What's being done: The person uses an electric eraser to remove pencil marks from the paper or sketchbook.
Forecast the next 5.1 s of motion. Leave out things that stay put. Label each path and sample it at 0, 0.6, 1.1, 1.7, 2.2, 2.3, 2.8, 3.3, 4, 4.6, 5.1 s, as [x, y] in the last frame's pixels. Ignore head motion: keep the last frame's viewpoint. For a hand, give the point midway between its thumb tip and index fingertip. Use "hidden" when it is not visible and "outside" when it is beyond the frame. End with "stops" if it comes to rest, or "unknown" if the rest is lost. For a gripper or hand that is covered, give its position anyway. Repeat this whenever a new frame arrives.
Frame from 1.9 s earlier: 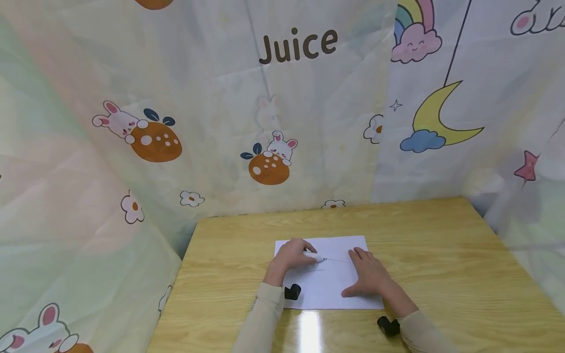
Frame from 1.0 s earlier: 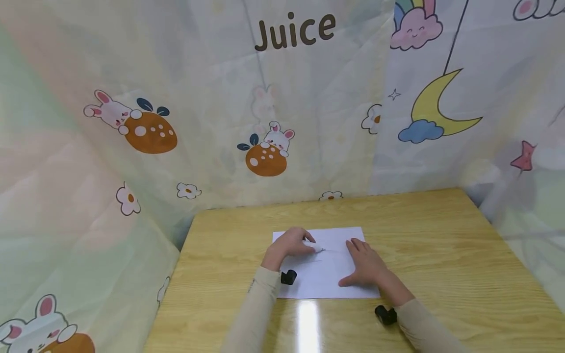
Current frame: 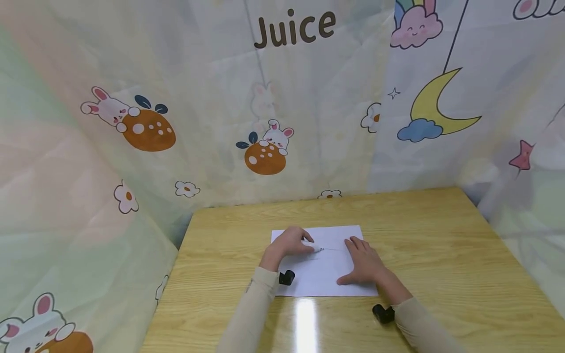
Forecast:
white electric eraser: [313, 245] [316, 246] [316, 244] [316, 244] [317, 243] [319, 243] stops
left hand: [317, 249] [319, 248] [321, 249] [321, 248] [322, 247] [323, 248] [326, 246] stops

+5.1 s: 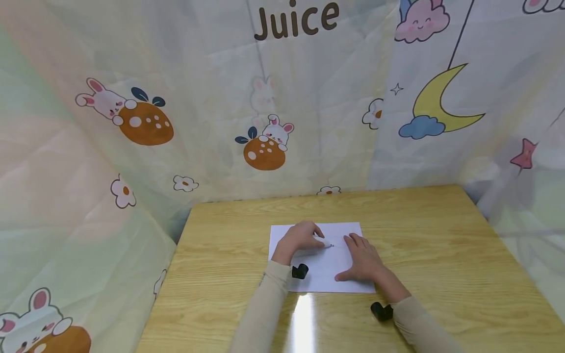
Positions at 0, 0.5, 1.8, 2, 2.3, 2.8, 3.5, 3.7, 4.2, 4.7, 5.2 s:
white electric eraser: [322, 241] [322, 242] [327, 242] [331, 243] [331, 243] [331, 244] [332, 244] [328, 247] [289, 256] [270, 264] [274, 262]
left hand: [328, 245] [328, 245] [332, 246] [334, 246] [335, 246] [334, 248] [336, 248] [332, 249] [293, 259] [275, 267] [278, 264]

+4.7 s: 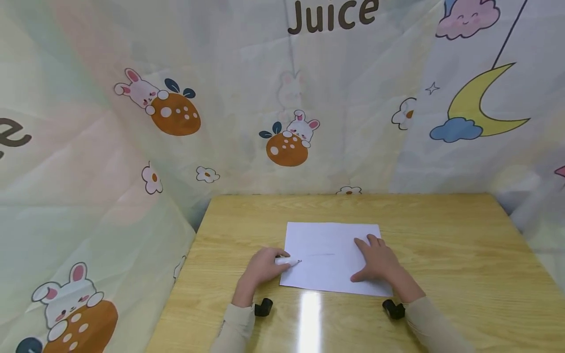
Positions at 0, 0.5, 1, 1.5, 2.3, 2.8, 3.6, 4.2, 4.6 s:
white electric eraser: [287, 261] [291, 259] [297, 256] [299, 256] [300, 255] stops
left hand: [292, 263] [295, 261] [300, 260] [303, 258] stops

